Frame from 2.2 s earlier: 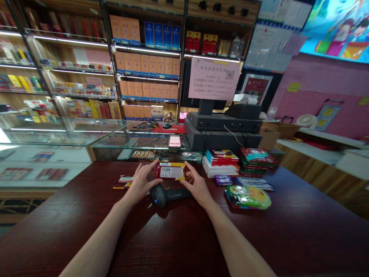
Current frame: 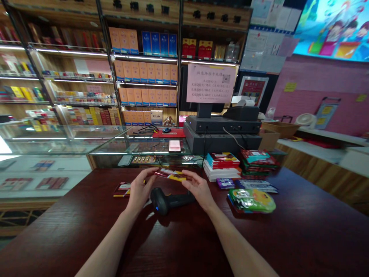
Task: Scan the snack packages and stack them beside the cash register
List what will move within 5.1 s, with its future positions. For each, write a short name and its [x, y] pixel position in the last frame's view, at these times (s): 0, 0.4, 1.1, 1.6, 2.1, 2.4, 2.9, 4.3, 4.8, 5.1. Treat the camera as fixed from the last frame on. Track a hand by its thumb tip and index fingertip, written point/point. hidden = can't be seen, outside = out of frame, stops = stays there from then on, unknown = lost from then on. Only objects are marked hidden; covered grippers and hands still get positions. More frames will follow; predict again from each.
red and yellow snack packet: [171, 175] [170, 176] [171, 177] [173, 177] [176, 176] [184, 178] [196, 176] [182, 170] [164, 168] [159, 169]
left hand: [155, 175]/[158, 169] [158, 180]/[159, 168] [162, 185]/[160, 163] [164, 184]/[163, 167] [165, 183]/[166, 164] [173, 184]/[176, 166] [185, 182]/[183, 165] [171, 172]/[172, 165] [152, 172]/[153, 167] [149, 172]/[149, 167]
right hand: [183, 181]/[181, 173] [182, 188]/[182, 172] [187, 186]/[184, 169] [188, 184]/[185, 167] [190, 183]/[186, 165] [199, 186]/[194, 167] [208, 187]/[205, 169] [195, 166]/[192, 171] [182, 193]/[180, 174] [182, 208]/[172, 189]

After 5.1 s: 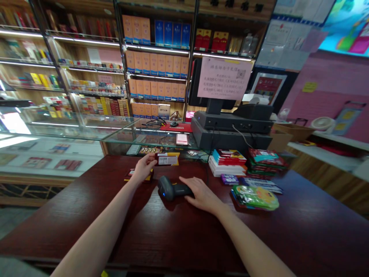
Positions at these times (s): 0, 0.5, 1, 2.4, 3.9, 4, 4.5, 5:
red and yellow snack packet: [167, 159] [165, 159] [168, 159] [171, 159] [213, 157] [218, 156] [233, 153] [231, 153]
black handheld barcode scanner: [174, 189] [175, 187] [179, 178] [173, 192] [178, 189] stops
left hand: [158, 161]/[157, 157] [155, 161]/[155, 157] [158, 162]/[158, 158] [160, 161]/[159, 157] [199, 157]/[201, 153] [204, 157]/[205, 151] [220, 159]/[221, 152] [219, 161]/[221, 151]
right hand: [187, 197]/[179, 178] [185, 194]/[176, 177] [188, 188]/[183, 167] [180, 202]/[177, 178] [229, 158]/[225, 160] [234, 157]/[230, 158] [247, 154]/[246, 153] [244, 155]/[241, 150]

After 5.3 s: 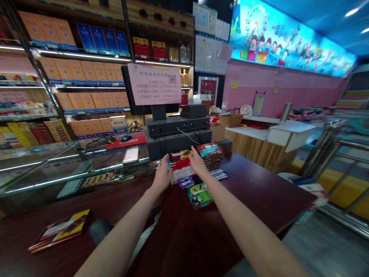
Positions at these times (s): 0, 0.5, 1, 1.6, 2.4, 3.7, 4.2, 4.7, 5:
red and yellow snack packet: [61, 229] [61, 229] [61, 229] [61, 229] [69, 226] [97, 199] [120, 200] [119, 201] [122, 198]
left hand: [170, 170]/[169, 155] [169, 171]/[170, 155] [164, 172]/[165, 156] [129, 184]/[134, 170] [63, 242]/[73, 207] [90, 214]/[87, 185] [112, 212]/[112, 182] [112, 215]/[106, 185] [101, 213]/[94, 186]
right hand: [190, 155]/[191, 146] [188, 157]/[190, 146] [190, 159]/[191, 145] [173, 172]/[174, 156] [146, 192]/[146, 174] [135, 203]/[135, 180] [130, 212]/[129, 183] [128, 212]/[126, 186] [129, 209]/[131, 183]

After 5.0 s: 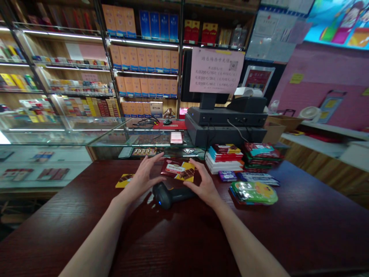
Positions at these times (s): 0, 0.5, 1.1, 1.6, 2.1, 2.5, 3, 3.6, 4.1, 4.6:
red and yellow snack packet: [178, 170] [181, 169] [181, 167] [179, 168] [177, 169] [170, 165] [160, 161] stops
black handheld barcode scanner: [171, 196] [171, 196] [171, 196] [171, 196] [171, 196] [171, 196] [170, 197] [169, 195] [173, 185] [174, 182]
left hand: [164, 177]/[163, 154] [162, 170]/[165, 165] [164, 169]/[165, 154] [167, 178]/[166, 155] [165, 178]/[167, 157] [160, 175]/[159, 155] [152, 171]/[150, 156] [151, 171]/[149, 156] [153, 172]/[151, 157] [153, 172]/[151, 157]
right hand: [186, 181]/[190, 160] [190, 171]/[188, 163] [193, 167]/[189, 167] [190, 168]/[188, 169] [188, 169]/[184, 169] [190, 170]/[189, 161] [179, 209]/[172, 180] [178, 202]/[171, 182] [181, 193]/[177, 171] [182, 192]/[177, 169]

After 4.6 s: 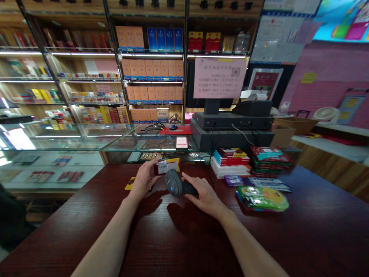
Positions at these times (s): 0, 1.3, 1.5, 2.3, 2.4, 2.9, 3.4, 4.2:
red and yellow snack packet: [167, 166] [170, 165] [172, 166] [187, 178] [187, 177] [192, 168] [205, 166] [232, 154]
black handheld barcode scanner: [180, 185] [175, 200] [178, 198] stops
left hand: [160, 175]/[158, 161] [162, 175]/[160, 162] [164, 175]/[161, 163] [175, 183]/[181, 175] [174, 183]/[181, 175] [177, 173]/[175, 160] [195, 168]/[192, 161] [218, 159]/[219, 156]
right hand: [187, 195]/[182, 173] [181, 209]/[175, 185] [184, 193]/[181, 179] [201, 170]/[194, 175] [201, 169]/[194, 177] [208, 164]/[202, 168] [220, 166]/[217, 164] [241, 159]/[241, 153]

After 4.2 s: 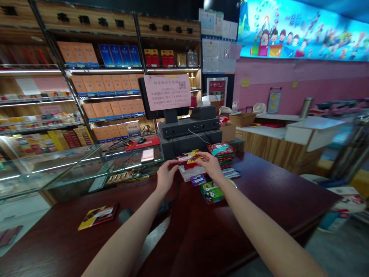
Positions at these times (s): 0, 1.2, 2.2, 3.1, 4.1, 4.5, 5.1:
red and yellow snack packet: [98, 216] [98, 216] [98, 216] [98, 216] [106, 214] [107, 214] [124, 194]
left hand: [177, 166]/[178, 162] [181, 164]/[182, 155] [177, 167]/[177, 156] [127, 189]/[131, 177] [94, 229]/[98, 204] [95, 228]/[100, 203] [117, 206]/[114, 187]
right hand: [195, 160]/[196, 154] [204, 156]/[199, 147] [206, 158]/[201, 147] [180, 174]/[172, 165] [149, 195]/[138, 191] [150, 195]/[140, 191] [157, 192]/[148, 182]

